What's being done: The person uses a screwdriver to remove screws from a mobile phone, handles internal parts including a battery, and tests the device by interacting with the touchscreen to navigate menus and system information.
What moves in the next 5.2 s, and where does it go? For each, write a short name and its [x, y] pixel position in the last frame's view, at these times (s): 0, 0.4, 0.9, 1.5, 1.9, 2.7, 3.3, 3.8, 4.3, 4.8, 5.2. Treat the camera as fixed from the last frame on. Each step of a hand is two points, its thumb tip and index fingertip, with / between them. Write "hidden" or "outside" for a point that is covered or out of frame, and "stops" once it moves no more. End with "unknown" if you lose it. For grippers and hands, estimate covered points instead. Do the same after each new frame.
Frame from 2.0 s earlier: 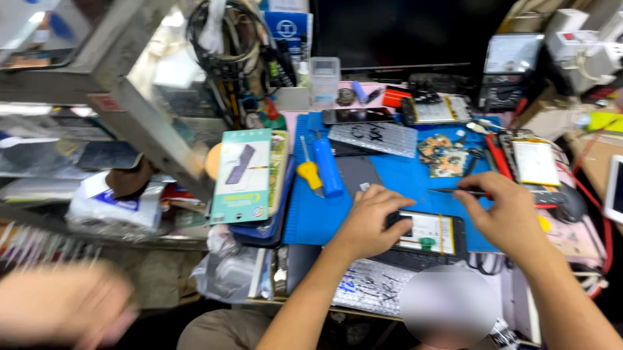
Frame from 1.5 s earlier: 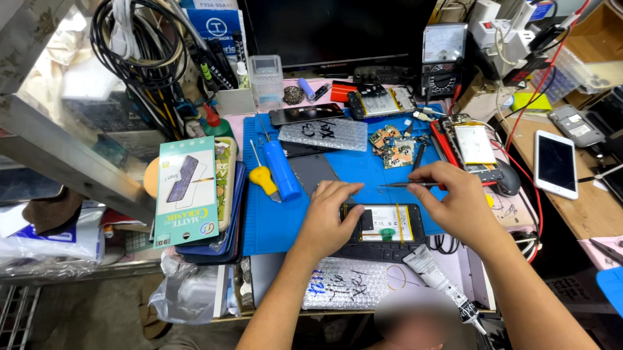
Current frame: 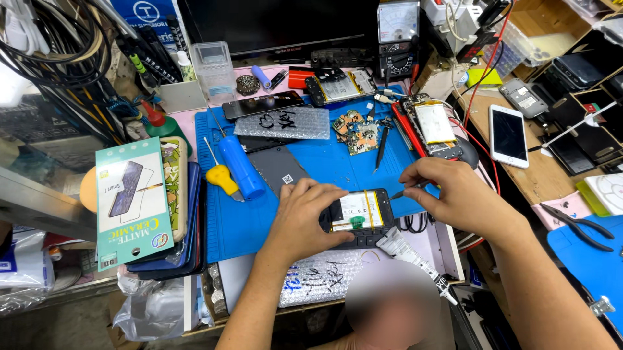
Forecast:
thin grey precision screwdriver with red cap: [413, 188] [401, 190] [400, 182] [402, 184] [417, 184] [426, 195] [430, 205] [429, 203] [410, 199] hidden hidden
opened black phone with exposed white battery: [355, 211] [357, 211] [354, 210] [350, 211] [369, 207] [369, 207] [369, 207] [369, 207] [359, 212] stops
left hand: [349, 245]/[345, 196] [350, 243]/[344, 193] [350, 243]/[344, 194] [341, 217]/[339, 195] [369, 202]/[365, 198] [369, 210]/[362, 199] [378, 221]/[376, 215] [385, 219]/[383, 211] [370, 217]/[388, 201] [360, 242]/[362, 189] [358, 238]/[345, 189]
right hand: [408, 194]/[408, 181] [400, 199]/[397, 185] [396, 189]/[395, 176] [397, 190]/[397, 178] [414, 192]/[416, 180] [429, 200]/[429, 182] [432, 214]/[429, 195] [426, 213]/[422, 190] [407, 206]/[402, 194] [394, 207]/[398, 192] [386, 189]/[392, 177]

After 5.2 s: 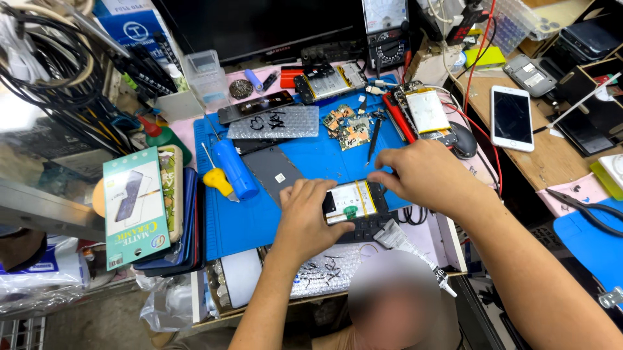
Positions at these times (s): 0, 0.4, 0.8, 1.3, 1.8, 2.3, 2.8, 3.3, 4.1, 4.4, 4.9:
thin grey precision screwdriver with red cap: hidden hidden hidden [396, 172] [394, 177] [385, 178] hidden hidden hidden hidden [391, 174]
left hand: [352, 231]/[335, 183] [322, 170]/[323, 166] [325, 168]/[326, 166] [351, 188]/[347, 175] [368, 189]/[367, 182] [358, 191]/[373, 167] [361, 192]/[371, 166] [320, 168]/[322, 162] [323, 175]/[319, 164] [340, 190]/[333, 181] [352, 188]/[348, 179]
right hand: [377, 180]/[384, 168] [384, 180]/[385, 168] [385, 189]/[378, 172] [400, 176]/[396, 158] [400, 179]/[396, 169] [386, 177]/[380, 169] [377, 180]/[381, 168] [381, 176]/[366, 164] [368, 171]/[369, 160] [371, 171]/[368, 159] [391, 175]/[391, 163]

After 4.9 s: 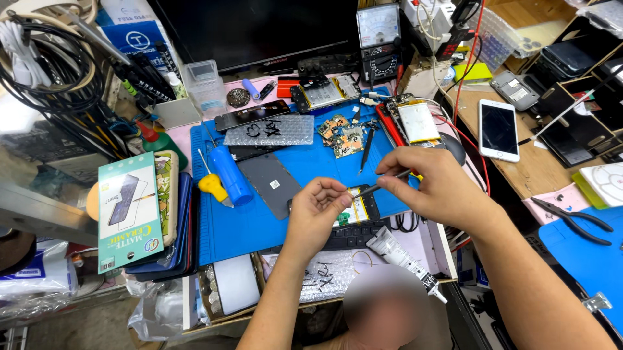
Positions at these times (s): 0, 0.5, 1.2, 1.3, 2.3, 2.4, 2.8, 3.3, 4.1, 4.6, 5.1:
thin grey precision screwdriver with red cap: [384, 183] [388, 182] [382, 191] [380, 193] [380, 192] [383, 193] [388, 194] [407, 186] [383, 190] [386, 192] [377, 193]
left hand: [347, 196]/[343, 188] [343, 195]/[338, 187] [361, 204]/[364, 196] [354, 205]/[367, 192] [354, 205]/[368, 185] [355, 206]/[368, 185] [359, 208]/[370, 194] [357, 189]/[354, 193] [357, 188]/[361, 193] [349, 213]/[373, 205] [349, 213]/[370, 206]
right hand: [384, 184]/[384, 172] [393, 184]/[393, 172] [386, 202]/[376, 190] [383, 198]/[373, 188] [383, 195]/[376, 185] [384, 194]/[379, 185] [392, 196]/[387, 183] [410, 190]/[410, 175] [397, 200]/[395, 190] [386, 197]/[382, 189] [378, 200]/[372, 193]

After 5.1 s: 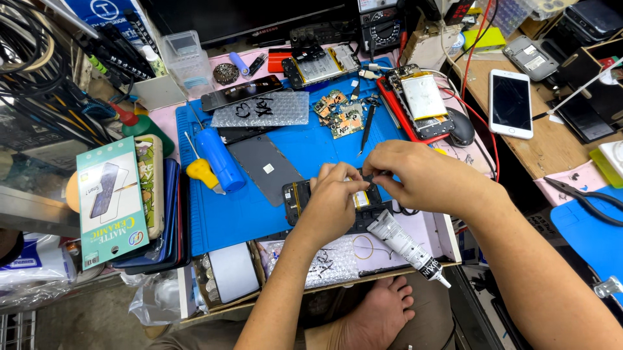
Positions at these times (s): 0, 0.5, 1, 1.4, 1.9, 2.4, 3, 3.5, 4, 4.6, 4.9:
thin grey precision screwdriver with red cap: [377, 176] [383, 177] [378, 177] [375, 181] [375, 179] [372, 172] [391, 165] [408, 158] [395, 183] [404, 183] [388, 166]
left hand: [347, 197]/[370, 189] [348, 198]/[372, 190] [351, 194]/[370, 186] [347, 271]/[361, 249] [400, 309]/[409, 307] [300, 235]/[303, 222] [315, 162]/[314, 160] [303, 149]/[302, 155] [342, 186]/[345, 187] [351, 183]/[353, 185] [355, 175]/[355, 173]
right hand: [378, 184]/[371, 176] [388, 183]/[383, 172] [374, 185]/[371, 172] [378, 189]/[368, 181] [376, 171]/[365, 161] [362, 161]/[369, 150] [367, 166]/[357, 156] [406, 158]/[407, 143] [403, 187]/[405, 173] [406, 186]/[410, 171] [395, 176]/[391, 157]

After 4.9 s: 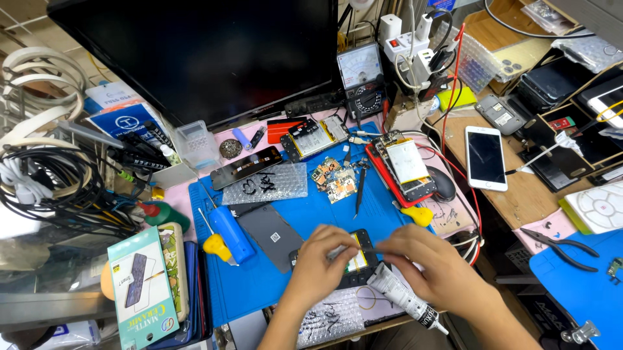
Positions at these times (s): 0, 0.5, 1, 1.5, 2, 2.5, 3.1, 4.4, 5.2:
thin grey precision screwdriver with red cap: [382, 252] [365, 228] [360, 227] hidden hidden hidden hidden [391, 241] [386, 267]
left hand: [354, 251]/[354, 249] [339, 243]/[360, 232] [338, 243]/[359, 232] [330, 231]/[345, 219] [320, 228]/[321, 224] [336, 246]/[331, 242] [343, 247]/[341, 237] [358, 254]/[357, 243] [363, 270]/[377, 254]
right hand: [389, 259]/[383, 244] [369, 227]/[359, 216] [365, 226]/[358, 218] [362, 227]/[351, 215] [350, 219]/[353, 209] [350, 225]/[345, 213] [355, 227]/[358, 218] [394, 245]/[386, 234] [395, 269]/[388, 263]

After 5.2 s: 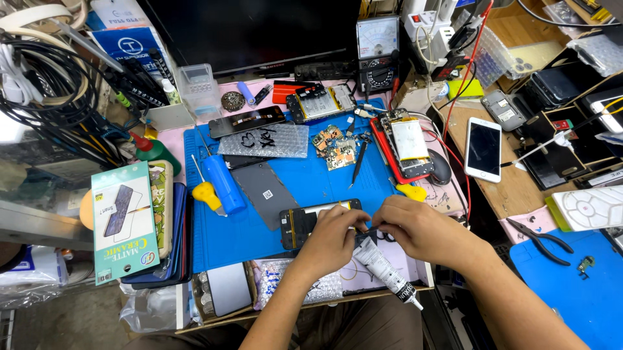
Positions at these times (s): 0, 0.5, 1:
thin grey precision screwdriver with red cap: [376, 229] [372, 230] [412, 205]
left hand: [351, 234]/[367, 220] [355, 241]/[366, 226] [349, 243]/[340, 195]
right hand: [385, 232]/[379, 225] [380, 232]/[371, 222] [415, 206]/[415, 200]

